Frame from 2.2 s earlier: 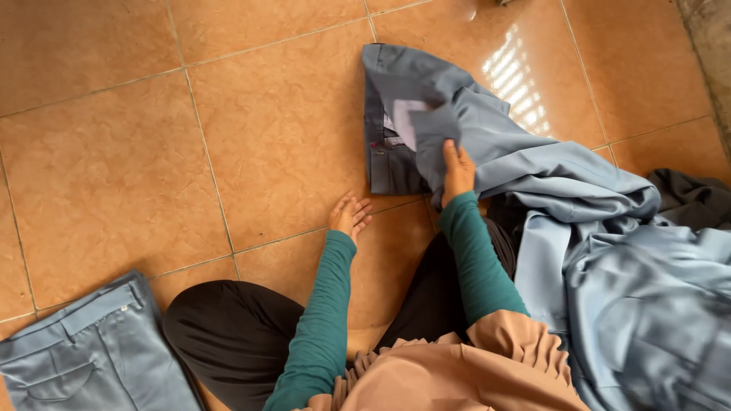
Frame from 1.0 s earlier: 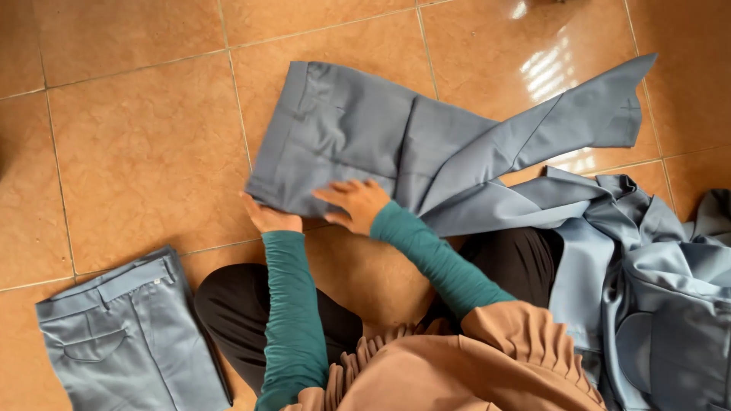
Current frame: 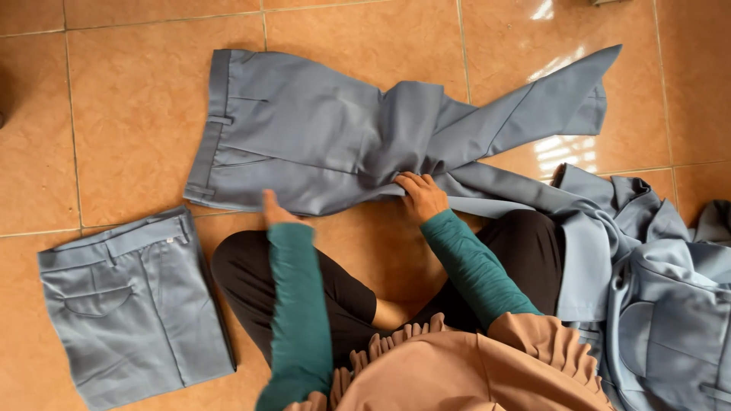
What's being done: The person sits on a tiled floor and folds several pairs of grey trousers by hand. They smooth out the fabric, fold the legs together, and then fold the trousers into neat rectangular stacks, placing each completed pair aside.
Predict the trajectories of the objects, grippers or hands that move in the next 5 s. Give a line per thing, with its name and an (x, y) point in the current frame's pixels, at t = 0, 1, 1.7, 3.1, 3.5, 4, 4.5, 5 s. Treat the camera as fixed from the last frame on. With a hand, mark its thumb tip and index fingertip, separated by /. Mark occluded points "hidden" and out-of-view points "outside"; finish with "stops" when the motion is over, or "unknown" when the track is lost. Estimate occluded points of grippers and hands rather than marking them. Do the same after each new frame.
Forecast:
grey trousers: (394, 139) (253, 144) (232, 132) (270, 141) (267, 143) (270, 143) (278, 145) (272, 150)
left hand: (269, 185)/(277, 206) (208, 179)/(174, 179) (323, 160)/(301, 146) (356, 190)/(358, 181) (360, 124)/(343, 111) (394, 149)/(408, 142) (433, 230)/(435, 230) (417, 239)/(423, 238)
right hand: (404, 196)/(395, 180) (408, 205)/(394, 188) (469, 144)/(456, 139) (458, 150)/(458, 143) (455, 155)/(454, 146) (466, 140)/(466, 140) (414, 171)/(447, 119) (437, 175)/(431, 145)

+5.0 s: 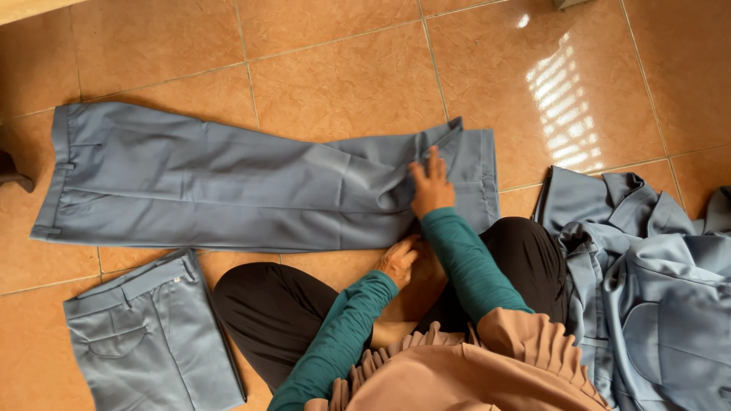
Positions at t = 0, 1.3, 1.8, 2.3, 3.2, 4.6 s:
grey trousers: (263, 188) (258, 184) (251, 181) (259, 188) (272, 185) (304, 178)
left hand: (411, 258)/(417, 257) (347, 202)/(341, 190) (321, 226)/(308, 218) (294, 231)/(291, 236) (333, 224)/(327, 209) (315, 183)/(322, 184)
right hand: (423, 194)/(412, 166) (504, 166)/(507, 125) (480, 179)/(480, 148) (483, 179)/(505, 144) (470, 181)/(494, 177) (359, 192)/(361, 168)

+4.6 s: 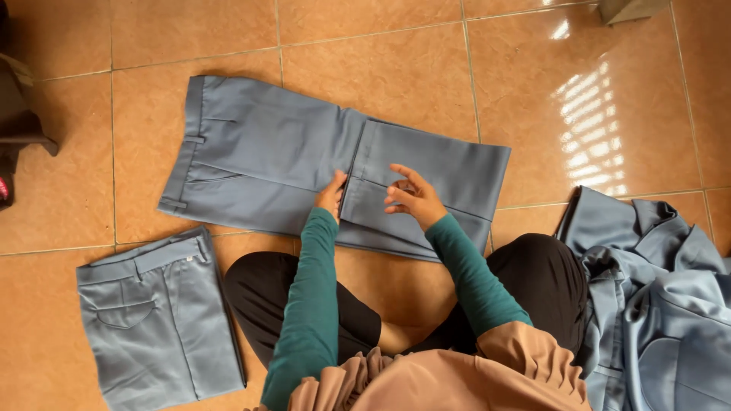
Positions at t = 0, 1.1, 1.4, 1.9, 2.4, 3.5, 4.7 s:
grey trousers: (331, 169) (322, 167) (320, 170) (317, 167) (322, 169) (365, 183) (403, 179)
left hand: (341, 175)/(347, 176) (365, 174)/(360, 153) (367, 175)/(360, 153) (364, 195)/(349, 174) (369, 211)/(353, 186) (421, 253)/(428, 258) (349, 246)/(331, 211)
right hand: (389, 189)/(393, 165) (479, 161)/(501, 144) (398, 197)/(406, 171) (469, 187)/(487, 165) (480, 211)/(488, 202) (411, 222)/(405, 196) (476, 196)/(469, 159)

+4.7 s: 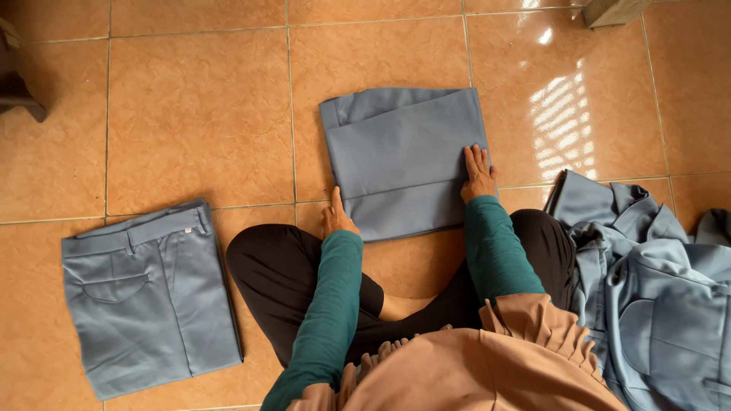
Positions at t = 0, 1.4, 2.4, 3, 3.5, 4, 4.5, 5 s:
grey trousers: (405, 162) (398, 165) (390, 169) (405, 170) (398, 193) (410, 179) (409, 154) (412, 161)
left hand: (351, 225)/(335, 189) (368, 210)/(358, 187) (367, 214)/(359, 191) (369, 207)/(334, 201) (391, 239)/(364, 242) (430, 155)/(403, 138) (357, 184)/(335, 181) (365, 203)/(341, 181)
right hand: (472, 182)/(467, 146) (388, 159)/(384, 135) (463, 170)/(482, 151) (378, 269)/(389, 222) (420, 290)/(409, 249) (488, 160)/(481, 149) (458, 195)/(478, 185) (468, 212)/(485, 191)

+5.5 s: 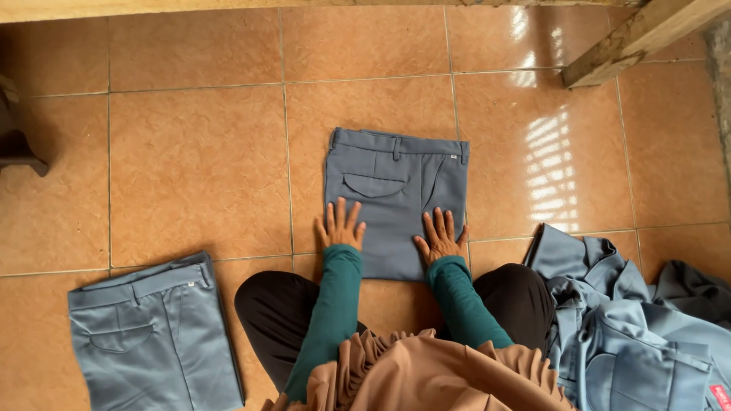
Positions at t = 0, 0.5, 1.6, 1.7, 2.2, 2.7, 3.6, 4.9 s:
grey trousers: (395, 203) (398, 205) (332, 216) (304, 220) (157, 311) (165, 332) (165, 336) (138, 347)
left hand: (365, 226)/(360, 204) (356, 233)/(327, 219) (282, 217)/(263, 220) (254, 221)/(235, 226) (116, 341)/(105, 349) (120, 373)/(105, 379) (164, 266)/(158, 264) (206, 252)/(184, 235)
right hand: (415, 239)/(424, 214) (451, 220)/(473, 202) (363, 189)/(378, 164) (332, 189)/(346, 164) (187, 287)/(210, 255) (202, 325)/(225, 289) (223, 257)/(222, 245) (229, 244)/(227, 218)

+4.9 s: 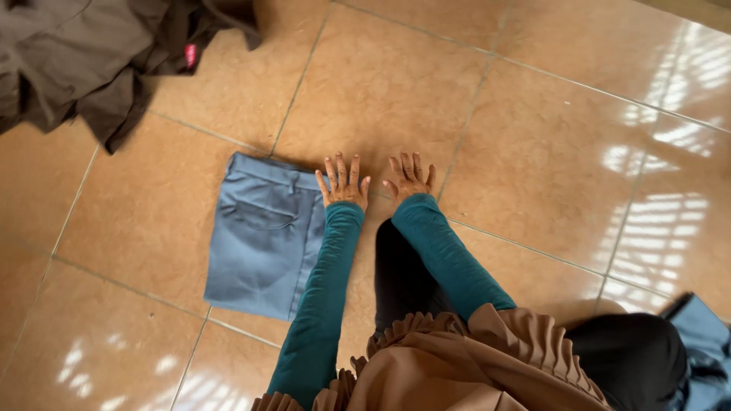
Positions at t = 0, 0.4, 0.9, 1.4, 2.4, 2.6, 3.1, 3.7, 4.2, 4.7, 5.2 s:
grey trousers: hidden hidden hidden outside outside outside outside outside outside (659, 327) (600, 286)
left hand: (369, 179)/(356, 155) (415, 180)/(406, 157) (529, 198)/(525, 174) (612, 251)/(620, 226) outside outside/(722, 409) (663, 287)/(672, 269) (700, 281)/(642, 258) (622, 159)/(617, 140) (520, 195)/(494, 203) (411, 134)/(384, 137)
right hand: (385, 180)/(392, 157) (430, 181)/(442, 162) (543, 204)/(563, 188) (645, 264)/(669, 258) outside outside (647, 345)/(678, 326) (727, 356)/outside outside (530, 245)/(546, 221) (501, 266)/(505, 233)

